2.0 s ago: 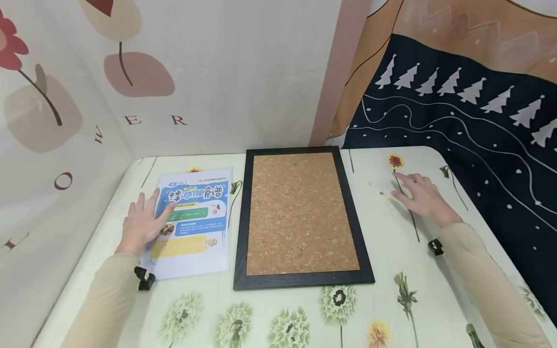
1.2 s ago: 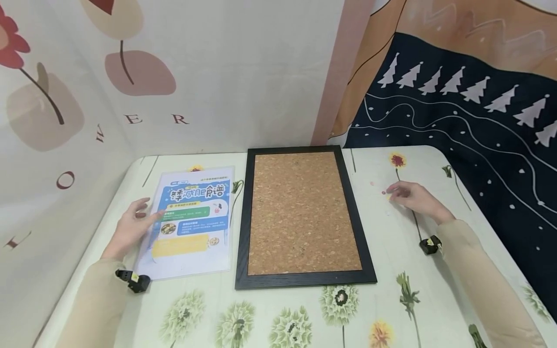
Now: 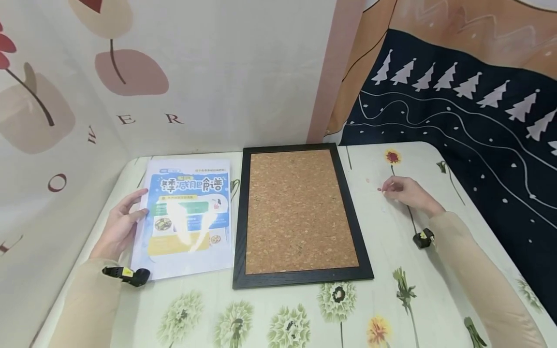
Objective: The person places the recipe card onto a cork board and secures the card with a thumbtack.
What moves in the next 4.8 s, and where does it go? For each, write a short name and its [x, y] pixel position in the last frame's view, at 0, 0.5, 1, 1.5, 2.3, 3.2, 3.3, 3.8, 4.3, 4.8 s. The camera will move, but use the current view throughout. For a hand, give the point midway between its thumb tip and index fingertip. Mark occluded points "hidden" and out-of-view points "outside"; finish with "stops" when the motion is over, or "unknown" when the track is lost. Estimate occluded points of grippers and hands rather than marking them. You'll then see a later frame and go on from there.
laminated recipe card: [186, 216] [183, 208] [175, 191] [200, 177] [247, 187] [281, 196] [285, 197] [290, 202] [296, 201] [299, 203]
yellow thumbtack: [383, 189] [383, 189] [383, 189] [383, 187] [373, 175] [343, 162] [340, 161] [324, 159] [310, 160] [301, 157]
left hand: [138, 199] [135, 190] [122, 173] [146, 163] [199, 174] [236, 183] [240, 183] [246, 186] [251, 188] [256, 185]
right hand: [377, 192] [378, 189] [378, 190] [378, 188] [369, 176] [338, 162] [335, 160] [318, 158] [304, 159] [294, 158]

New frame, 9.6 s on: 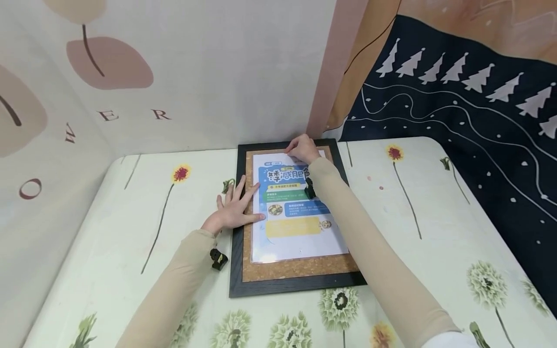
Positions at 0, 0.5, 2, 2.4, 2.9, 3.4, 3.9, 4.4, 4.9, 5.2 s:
right hand: [279, 152] [280, 153] [310, 172] [322, 176] [335, 180] [351, 183] [370, 179] [377, 182] [374, 187] [373, 187]

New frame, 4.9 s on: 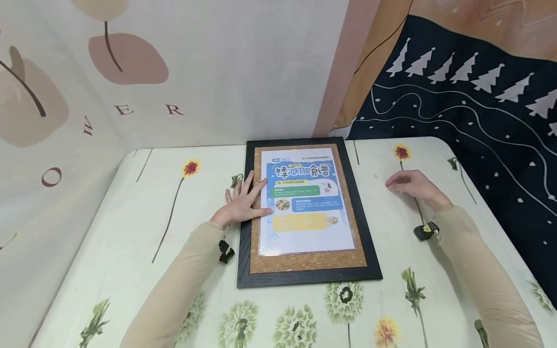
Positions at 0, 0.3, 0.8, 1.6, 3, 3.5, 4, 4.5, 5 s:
pink thumbtack: [387, 185] [386, 184] [377, 182] [358, 181] [314, 175] [301, 174] [289, 179] [276, 184] [266, 189]
right hand: [381, 185] [379, 185] [372, 179] [350, 181] [308, 177] [294, 177] [283, 180] [271, 186] [260, 190]

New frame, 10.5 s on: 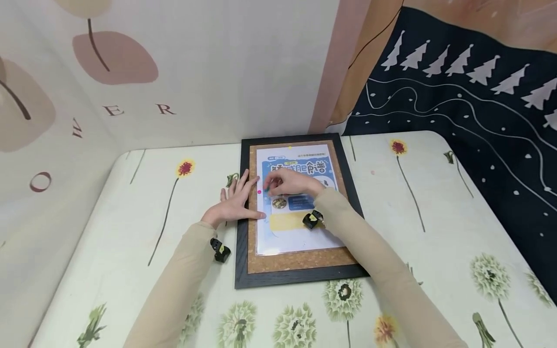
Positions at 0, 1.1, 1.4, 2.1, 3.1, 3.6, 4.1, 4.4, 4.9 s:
right hand: [259, 193] [288, 196] [297, 198] [318, 198] [343, 193] [358, 193] [370, 192] [376, 193] [384, 200]

